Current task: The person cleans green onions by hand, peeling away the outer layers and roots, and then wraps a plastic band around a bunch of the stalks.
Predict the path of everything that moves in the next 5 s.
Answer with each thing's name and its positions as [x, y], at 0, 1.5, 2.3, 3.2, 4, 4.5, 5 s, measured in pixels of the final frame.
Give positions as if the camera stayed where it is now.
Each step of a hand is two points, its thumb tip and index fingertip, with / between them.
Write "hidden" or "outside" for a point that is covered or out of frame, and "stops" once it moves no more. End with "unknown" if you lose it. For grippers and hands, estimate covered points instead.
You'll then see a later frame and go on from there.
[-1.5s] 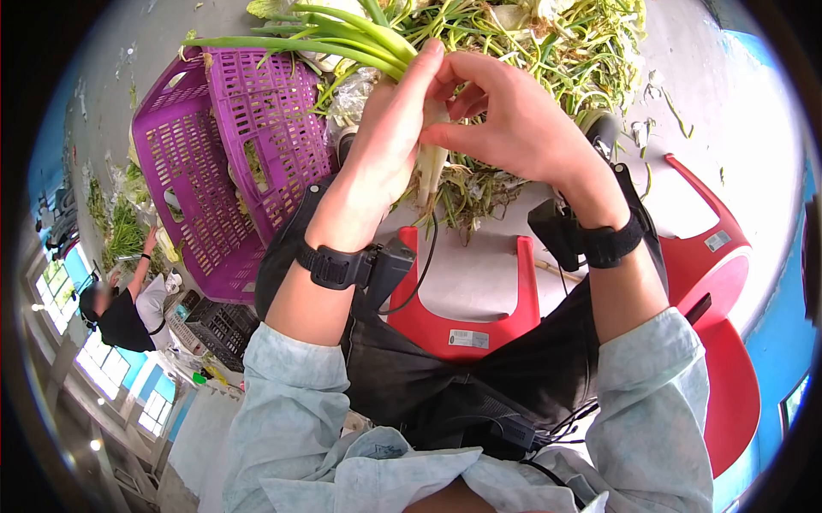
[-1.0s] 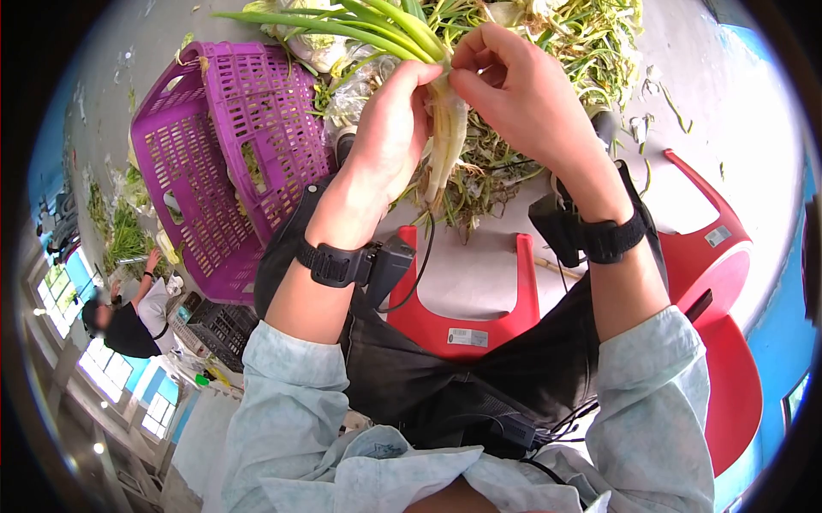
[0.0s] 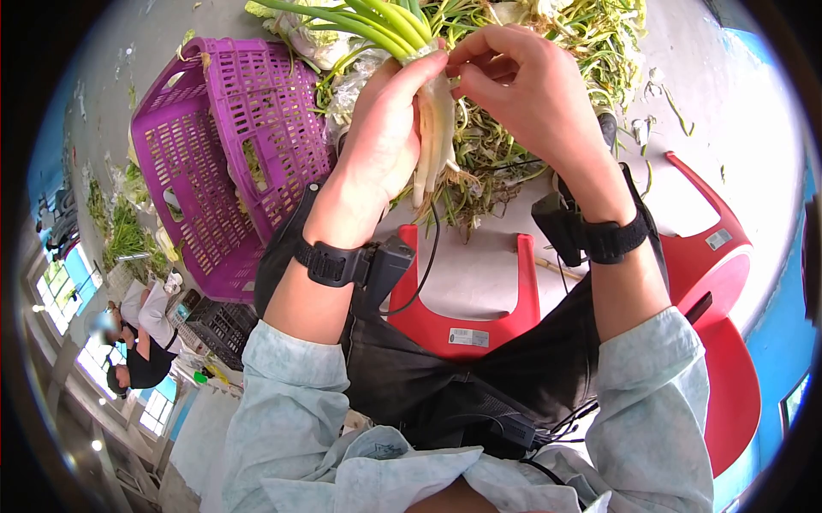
bunch of green onions: [421, 59] [407, 63] [414, 72] hidden [415, 74] stops
clear plastic band: [425, 56] [407, 62] [414, 71] hidden [415, 73] stops
left hand: [435, 53]/[447, 44] [441, 65]/[436, 50] [446, 77]/[449, 67] unknown
right hand: [470, 69]/[463, 56] [534, 30]/[534, 26] [480, 68]/[482, 59] [497, 61]/[485, 42] [482, 58]/[508, 63] [480, 66]/[496, 61] [507, 66]/[487, 54]

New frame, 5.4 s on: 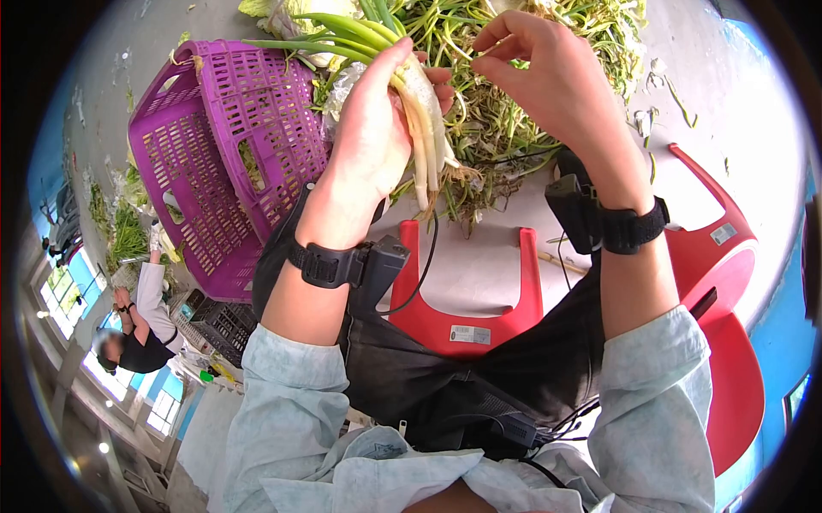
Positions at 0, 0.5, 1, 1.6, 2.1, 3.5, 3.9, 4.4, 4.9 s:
bunch of green onions: [403, 67] [419, 59] [446, 35] [451, 39] [451, 40] [417, 41] [417, 40] [531, 14] [537, 8]
clear plastic band: [408, 71] [417, 57] [443, 35] [448, 37] [448, 38] [417, 36] [417, 32] [527, 5] hidden
left hand: [403, 46]/[428, 58] [389, 42]/[426, 33] [422, 51]/[443, 25] [421, 56]/[434, 47] [438, 62]/[446, 48] [428, 39]/[442, 42] [417, 39]/[437, 47] [457, 64]/[465, 61] [418, 82]/[420, 70]
right hand: [489, 57]/[497, 44] [439, 92]/[448, 45] [468, 66]/[468, 38] [472, 59]/[467, 35] [468, 63]/[460, 43] [448, 51]/[441, 54] [455, 57]/[450, 51] [549, 20]/[527, 13] [560, 26]/[527, 35]

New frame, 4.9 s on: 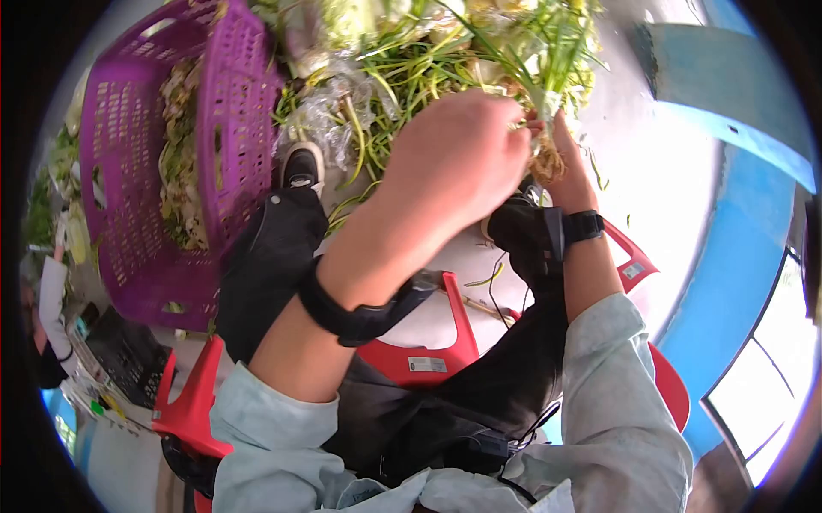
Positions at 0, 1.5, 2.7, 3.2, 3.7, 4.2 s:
bunch of green onions: [545, 92] [529, 64] stops
single green onion: hidden [376, 90] [360, 123] [411, 147] [517, 208] [475, 145]
left hand: [515, 134]/[505, 123] [494, 173]/[490, 159] [428, 200]/[406, 150] [428, 172]/[436, 151] [492, 206]/[505, 192] [459, 166]/[475, 143]
right hand: [560, 111]/[531, 111] [438, 87]/[437, 81] [360, 148]/[361, 138] [423, 178]/[422, 156] [532, 270]/[525, 248] [594, 187]/[590, 173]

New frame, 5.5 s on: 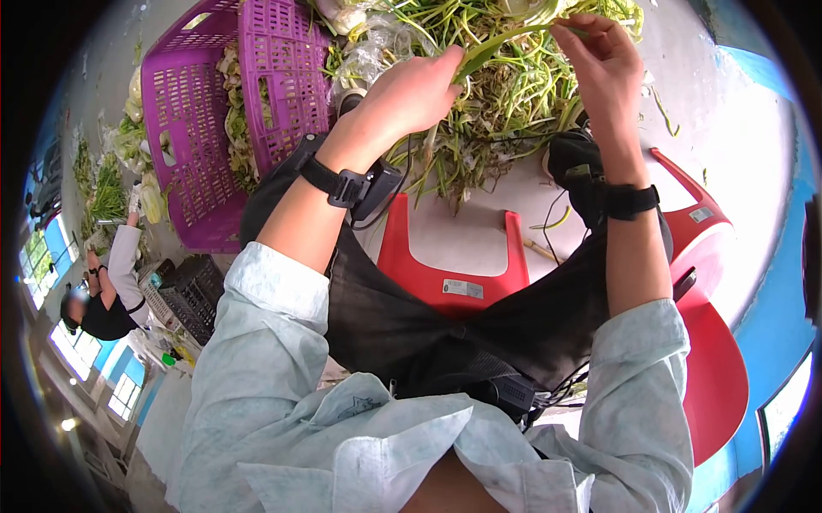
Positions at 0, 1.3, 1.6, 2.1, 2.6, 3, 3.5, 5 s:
single green onion: [467, 62] [461, 51] [431, 30] [413, 15] outside outside outside [429, 158]
left hand: [452, 88]/[452, 63] [448, 80]/[439, 60] [428, 54]/[420, 34] [409, 28]/[400, 7] [352, 7]/outside [325, 9]/outside [339, 12]/outside [436, 201]/[449, 193]
right hand: [558, 29]/[569, 17] [581, 29]/[587, 23] [590, 34]/[594, 19] [534, 37]/[538, 26] [448, 57]/[449, 49] [449, 79]/[451, 75] [468, 56]/[467, 46] [525, 223]/[525, 220]

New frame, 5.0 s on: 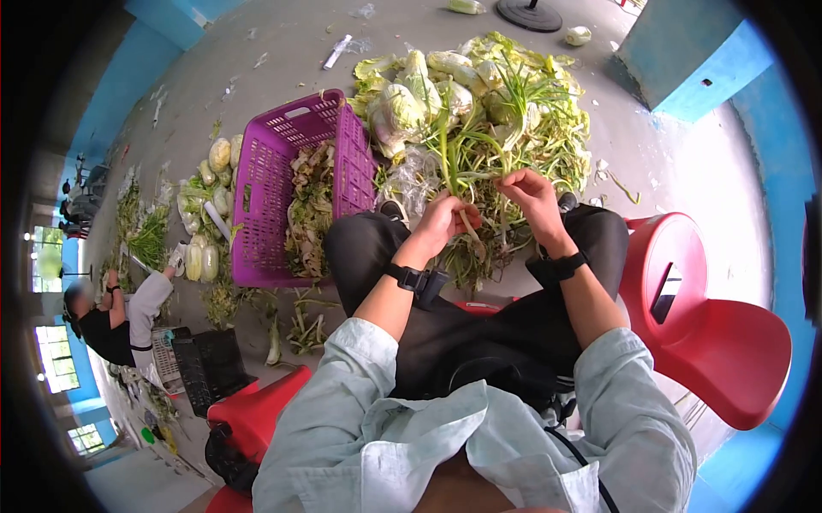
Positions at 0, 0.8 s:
single green onion: [453, 190] [460, 158]
left hand: [459, 200]/[465, 198] [466, 164]/[470, 159]
right hand: [504, 186]/[504, 184] [506, 210]/[505, 207]

